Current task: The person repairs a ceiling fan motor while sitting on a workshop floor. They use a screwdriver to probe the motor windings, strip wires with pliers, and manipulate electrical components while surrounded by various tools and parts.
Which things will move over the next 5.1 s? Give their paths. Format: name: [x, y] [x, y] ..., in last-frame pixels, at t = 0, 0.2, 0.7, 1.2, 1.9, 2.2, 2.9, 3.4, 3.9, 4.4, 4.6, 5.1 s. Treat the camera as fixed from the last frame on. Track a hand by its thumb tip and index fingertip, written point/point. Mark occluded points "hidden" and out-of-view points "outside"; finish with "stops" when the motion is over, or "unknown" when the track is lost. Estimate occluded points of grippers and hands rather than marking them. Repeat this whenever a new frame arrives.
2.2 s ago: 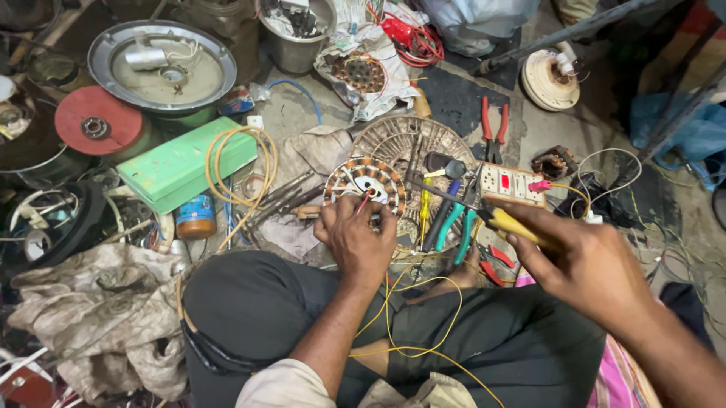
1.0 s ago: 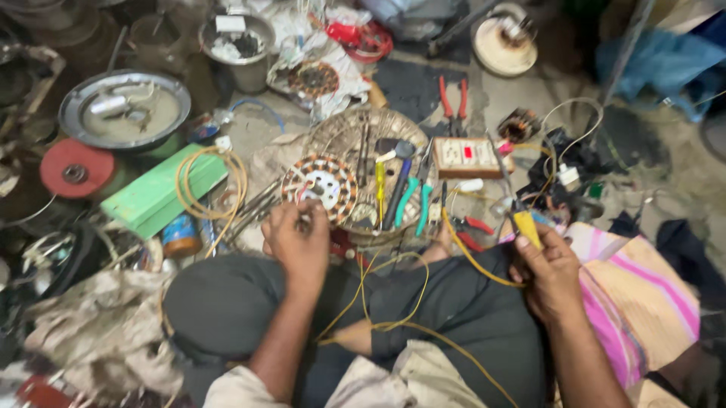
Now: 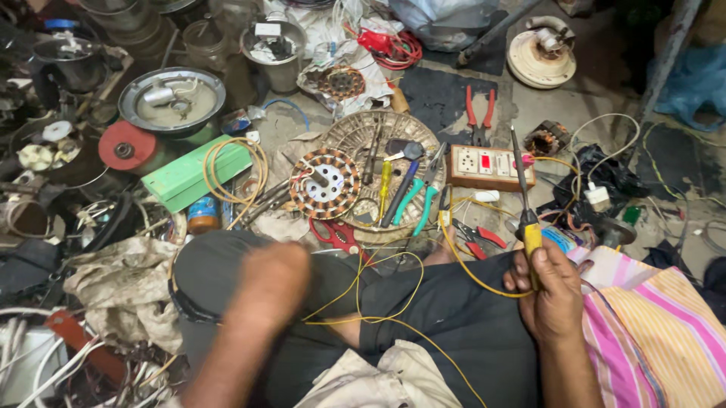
yellow-handled soldering iron: [530, 229] [525, 227] [556, 215] [549, 215] [575, 223] [536, 200] [564, 209] [579, 201] [544, 188] [525, 197] [515, 197] [429, 209]
left hand: [294, 263]/[296, 265] [197, 211]/[131, 156] [418, 172]/[421, 159] [357, 268]/[357, 263] [366, 278]/[367, 278] [356, 263]/[361, 260] [404, 263]/[414, 253] [445, 279]/[447, 275] outside [376, 250]/[384, 243] [348, 278]/[358, 268] [321, 204]/[310, 194]
right hand: [543, 252]/[526, 239] [537, 247]/[520, 236] [550, 232]/[537, 233] [516, 220]/[523, 241] [540, 229]/[546, 235] [514, 207]/[522, 205] [548, 219]/[542, 212] [561, 207]/[551, 207] [527, 198]/[533, 192] [513, 210]/[508, 208] [502, 209]/[503, 202] [441, 231]/[445, 205]

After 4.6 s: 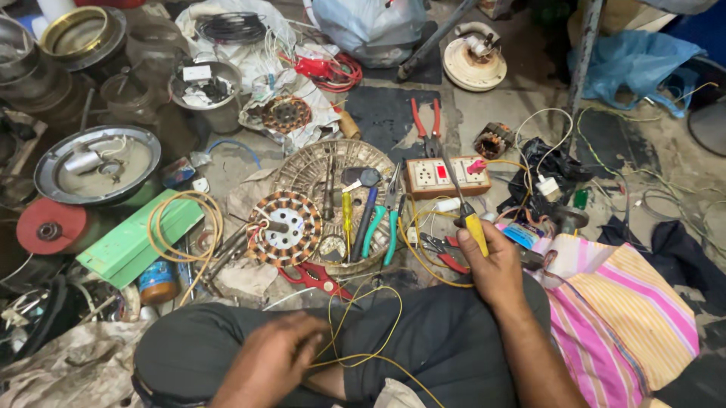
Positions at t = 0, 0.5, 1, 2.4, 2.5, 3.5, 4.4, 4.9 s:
yellow-handled soldering iron: [471, 219] [385, 250] [354, 262] [343, 259] [344, 261] [345, 263] [479, 187] [434, 163]
left hand: [317, 339]/[325, 324] [276, 261]/[261, 254] [293, 253]/[283, 239] [291, 246]/[286, 244] [291, 245]/[286, 244] [291, 246]/[286, 244] [296, 242]/[289, 242] [190, 348]/[181, 351]
right hand: [460, 233]/[461, 224] [404, 270]/[404, 242] [377, 279]/[369, 252] [375, 278]/[357, 248] [374, 279]/[356, 248] [374, 284]/[360, 252] [486, 205]/[497, 197] [434, 168]/[447, 167]

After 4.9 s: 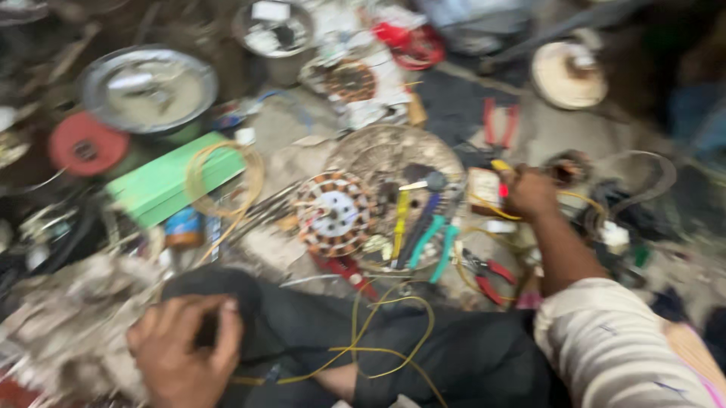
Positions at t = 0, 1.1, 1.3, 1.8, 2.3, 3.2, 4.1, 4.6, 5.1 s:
yellow-handled soldering iron: [501, 169] [483, 143] stops
black-taped test probe with yellow lead: hidden [140, 273] [143, 268] [141, 266] [149, 276] [148, 268] [212, 319] [211, 265] [228, 229]
black-taped test probe with yellow lead: hidden [160, 292] [165, 288] [164, 298] [171, 302] [172, 303] [250, 342] [357, 291] [341, 257]
left hand: [228, 306]/[219, 307] [153, 282]/[160, 301] [151, 283]/[159, 301] [142, 278]/[155, 290] [151, 282]/[164, 285] [150, 286]/[166, 297] [244, 313]/[239, 314] [228, 273]/[225, 252] [238, 234]/[235, 219]
right hand: [499, 174]/[513, 176] [619, 217]/[627, 211] [599, 213]/[604, 206] [513, 218]/[514, 210] [463, 231]/[466, 227] [494, 179]/[497, 171] [350, 326]/[342, 310] [363, 267]/[349, 271] [346, 253]/[334, 242]

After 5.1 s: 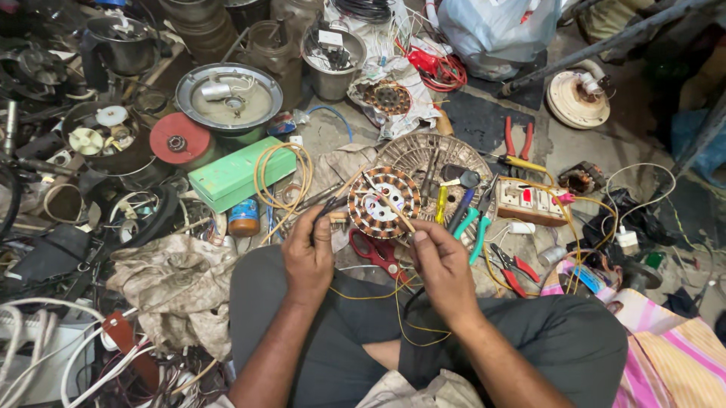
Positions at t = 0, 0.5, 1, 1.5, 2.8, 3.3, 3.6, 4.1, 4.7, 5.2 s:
black-taped test probe with yellow lead: [323, 211] [319, 209] [309, 215] [308, 211] [320, 236] [290, 226] [309, 221] [310, 212] stops
black-taped test probe with yellow lead: [417, 237] [414, 235] [462, 231] [450, 228] [447, 230] stops
left hand: [326, 218]/[321, 207] [317, 220]/[313, 209] [309, 224]/[307, 213] [307, 222]/[303, 212] [318, 245]/[317, 234] [284, 232]/[291, 217] [304, 224]/[311, 209] [304, 217]/[309, 201] stops
right hand: [419, 236]/[405, 228] [413, 233]/[402, 223] [460, 239]/[456, 227] [450, 232]/[449, 222] [445, 234]/[445, 223] stops

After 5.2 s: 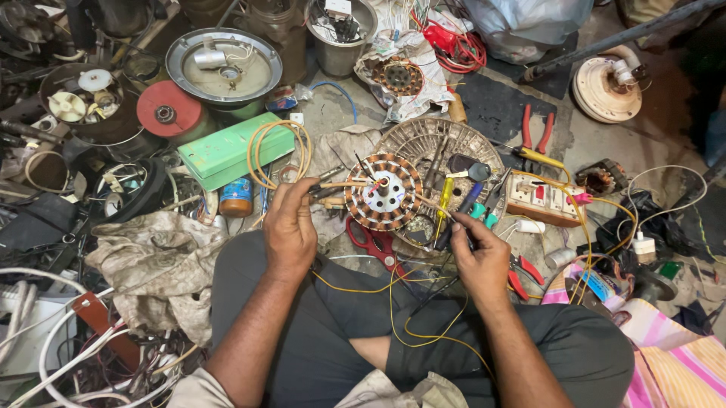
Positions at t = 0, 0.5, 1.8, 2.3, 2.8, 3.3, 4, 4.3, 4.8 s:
black-taped test probe with yellow lead: [314, 188] [312, 188] [310, 187] [312, 187] [312, 187] [313, 190] [312, 187] [308, 185] [303, 167]
left hand: [307, 193]/[313, 178] [306, 192]/[312, 177] [304, 191]/[310, 177] [305, 193]/[311, 177] [305, 192]/[311, 178] [306, 195]/[313, 180] [305, 194]/[312, 176] [301, 191]/[306, 174] [298, 177]/[302, 159]

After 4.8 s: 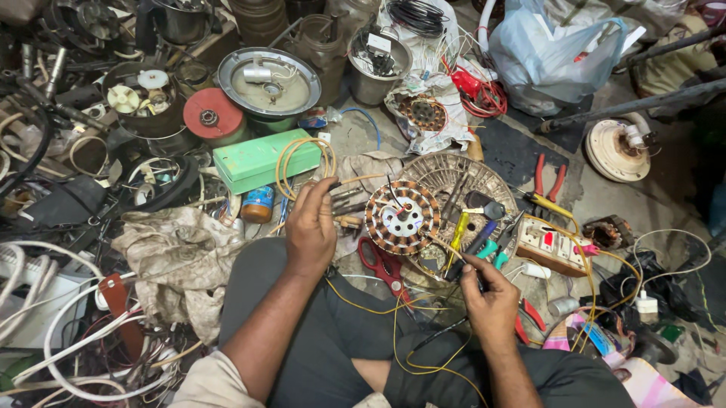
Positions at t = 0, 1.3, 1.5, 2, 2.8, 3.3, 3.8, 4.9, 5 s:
black-taped test probe with yellow lead: [332, 186] [331, 213] [332, 214] [331, 214] [328, 213] [338, 213] [335, 212] [321, 221] [322, 218]
black-taped test probe with yellow lead: [471, 266] [471, 264] [468, 264] [465, 260] [454, 273] [448, 280] [446, 277] [449, 278] [452, 279]
left hand: [327, 195]/[333, 179] [322, 221]/[331, 204] [321, 221]/[331, 206] [318, 223]/[329, 204] [317, 222]/[327, 204] [326, 227]/[337, 204] [322, 229]/[332, 205] [338, 235]/[338, 216] [338, 235]/[339, 215]
right hand: [467, 269]/[467, 257] [467, 266]/[467, 256] [465, 266]/[466, 256] [465, 266]/[465, 251] [451, 282]/[453, 263] [445, 288]/[449, 270] stops

